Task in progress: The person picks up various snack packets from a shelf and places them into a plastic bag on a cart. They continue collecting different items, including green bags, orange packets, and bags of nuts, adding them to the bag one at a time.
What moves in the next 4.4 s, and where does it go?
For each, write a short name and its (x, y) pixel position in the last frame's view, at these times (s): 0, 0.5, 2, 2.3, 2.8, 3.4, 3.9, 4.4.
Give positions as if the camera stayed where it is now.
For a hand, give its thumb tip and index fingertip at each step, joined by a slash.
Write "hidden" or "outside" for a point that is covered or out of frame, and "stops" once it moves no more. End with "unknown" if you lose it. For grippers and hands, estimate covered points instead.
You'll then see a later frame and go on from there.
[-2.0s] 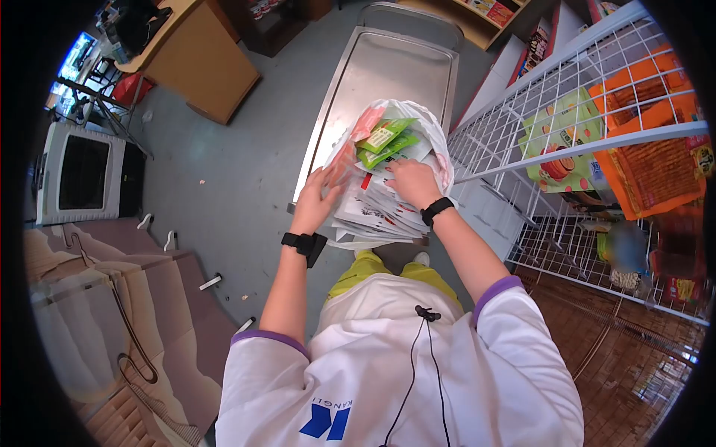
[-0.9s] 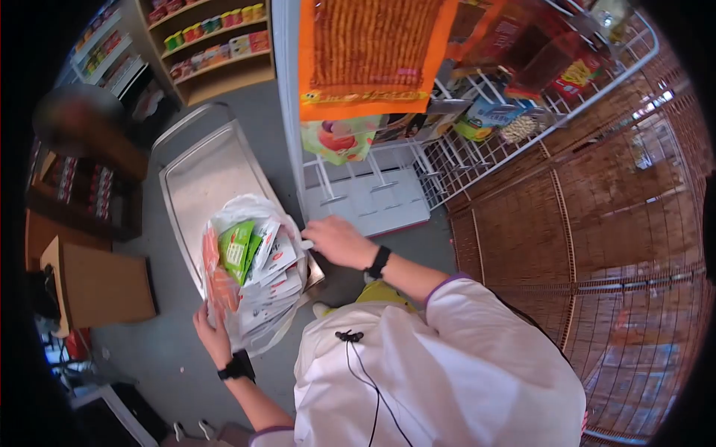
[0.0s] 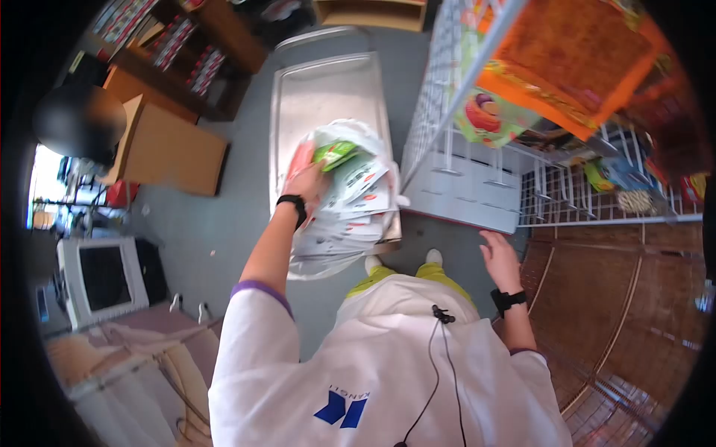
white plastic bag: (341, 199) (341, 199) (341, 199) (341, 199) (341, 199) (328, 208) (326, 208) (323, 206)
blue prune pouch: (613, 174) (613, 174) (620, 185) (624, 208) (577, 252) (290, 199) (290, 220) (297, 204)
left hand: (320, 173)/(322, 158) (322, 183)/(325, 162) (296, 286)/(283, 277) (295, 285)/(283, 276) (278, 285)/(271, 281) (279, 249)/(276, 236) (269, 253)/(251, 237) (263, 249)/(250, 233)
right hand: (484, 247)/(484, 234) (504, 245)/(505, 236) (650, 191)/(652, 183) (657, 211)/(658, 205) (598, 239)/(599, 235) (294, 185)/(288, 177) (295, 206)/(289, 202) (315, 183)/(311, 182)

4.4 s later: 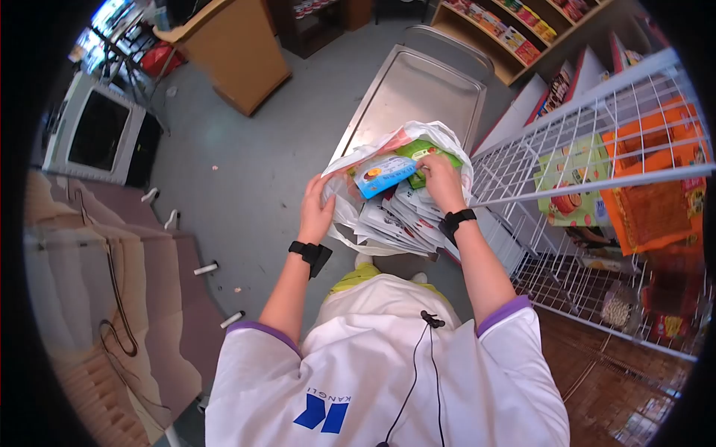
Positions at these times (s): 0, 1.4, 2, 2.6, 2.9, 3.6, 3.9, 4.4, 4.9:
cream and green snack pouch: hidden (614, 263) (610, 270) (570, 303) (537, 298) (371, 171) (348, 179) (346, 183) (351, 178)
left hand: (332, 198)/(329, 175) (296, 244)/(285, 244) (304, 272)/(298, 271) (307, 242)/(303, 240) (304, 212)/(292, 208) (326, 169)/(322, 164) (319, 166)/(316, 166) (320, 185)/(316, 184) (323, 182)/(319, 174)
right hand: (425, 170)/(422, 167) (628, 276)/(634, 269) (629, 279)/(627, 274) (597, 297)/(597, 289) (558, 287)/(558, 285) (410, 169)/(404, 166) (380, 175)/(373, 174) (372, 159)/(363, 162) (364, 159)/(355, 139)

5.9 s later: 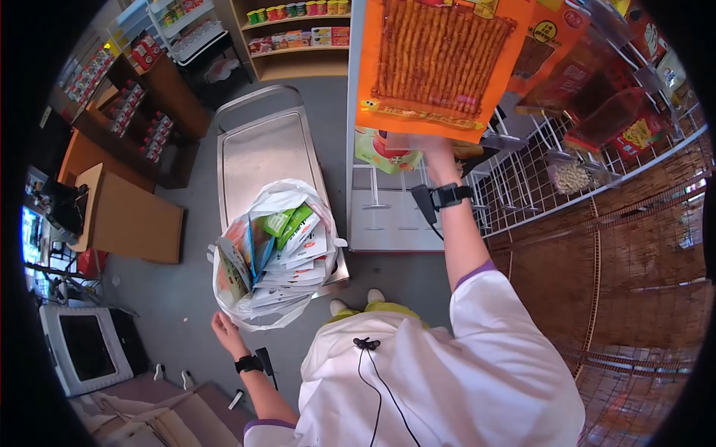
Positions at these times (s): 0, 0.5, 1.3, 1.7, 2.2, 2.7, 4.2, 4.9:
light green fruit snack pouch: (387, 149) (395, 150) (408, 153) (399, 170) (393, 210) (332, 238) (239, 240) (240, 237)
left hand: (220, 314)/(220, 312) (238, 342)/(236, 340) (235, 320)/(233, 317) (232, 315)/(229, 312) (215, 246)/(206, 235) (244, 245)/(247, 241) (207, 221)/(206, 221) (203, 260)/(209, 256)
right hand: (415, 130)/(418, 118) (419, 117)/(420, 103) (426, 117)/(421, 107) (432, 134)/(434, 121) (418, 191)/(415, 181) (339, 216)/(341, 203) (245, 238)/(241, 235) (321, 205)/(320, 197)

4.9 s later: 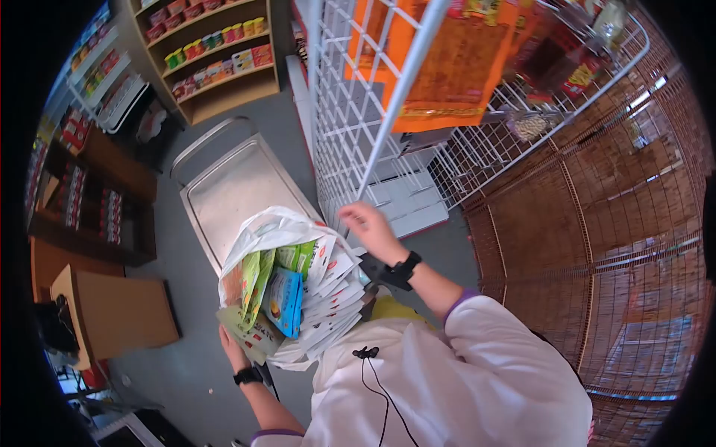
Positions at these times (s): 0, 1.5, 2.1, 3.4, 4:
black chicken snack pouch: hidden (457, 151) (447, 206) (281, 290) (270, 281)
left hand: (226, 326)/(228, 319) (266, 376)/(266, 372) (237, 360)/(236, 357) (243, 258)/(238, 236) (239, 242)/(237, 239)
right hand: (347, 220)/(343, 213) (482, 123)/(477, 114) (464, 184)/(458, 177) (308, 299)/(293, 303) (290, 283)/(272, 288)

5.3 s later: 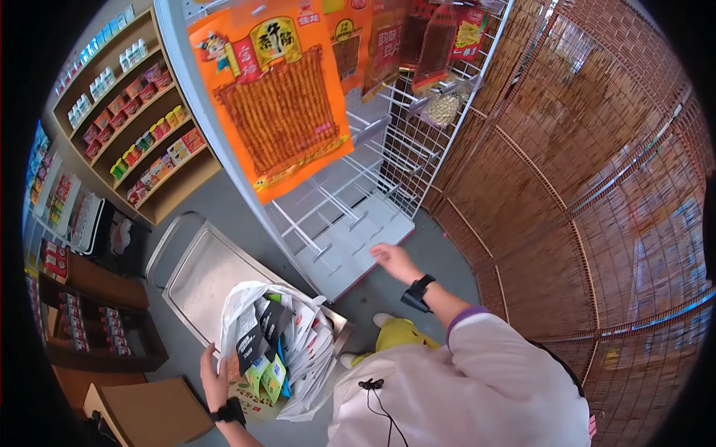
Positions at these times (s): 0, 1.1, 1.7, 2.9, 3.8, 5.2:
clear bag of nuts: (443, 107) (442, 109) (451, 141) (385, 262) (387, 260) (332, 343)
clear bag of nuts: hidden hidden (443, 92) (440, 95) (464, 102) (323, 307)
left hand: (222, 362)/(212, 347) (310, 370)/(301, 368) (333, 312)/(331, 308) (395, 272)/(384, 270) (399, 266)/(386, 264) (357, 358)/(331, 338)
right hand: (378, 257)/(373, 251) (450, 122)/(439, 122) (464, 155)/(451, 155) (433, 119)/(430, 119) (470, 127)/(454, 124) (370, 313)/(346, 301)

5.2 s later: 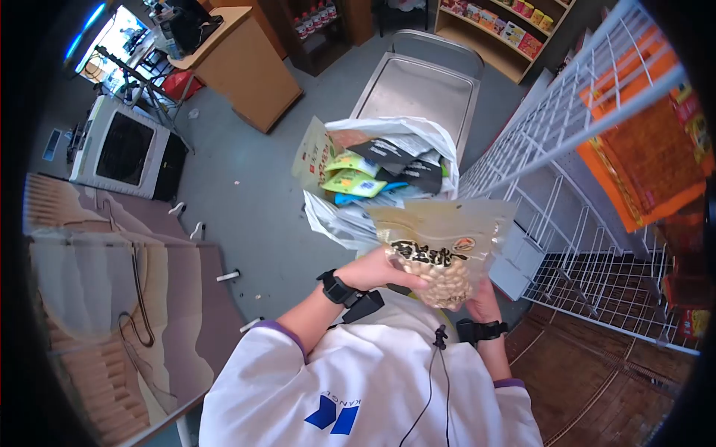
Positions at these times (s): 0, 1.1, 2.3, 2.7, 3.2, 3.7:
clear bag of nuts: (434, 255) (387, 99) (368, 108) stops
clear bag of nuts: (475, 237) (405, 91) (377, 87) stops
left hand: (423, 288)/(438, 252) (380, 106)/(386, 90) (318, 89)/(327, 89) (309, 164)/(318, 162) (299, 149)/(300, 153) (290, 189)/(296, 192)
right hand: (459, 286)/(465, 255) (436, 329)/(439, 324) (438, 322)/(438, 321) (436, 322)/(437, 320) (453, 287)/(452, 285) (459, 289)/(457, 287)

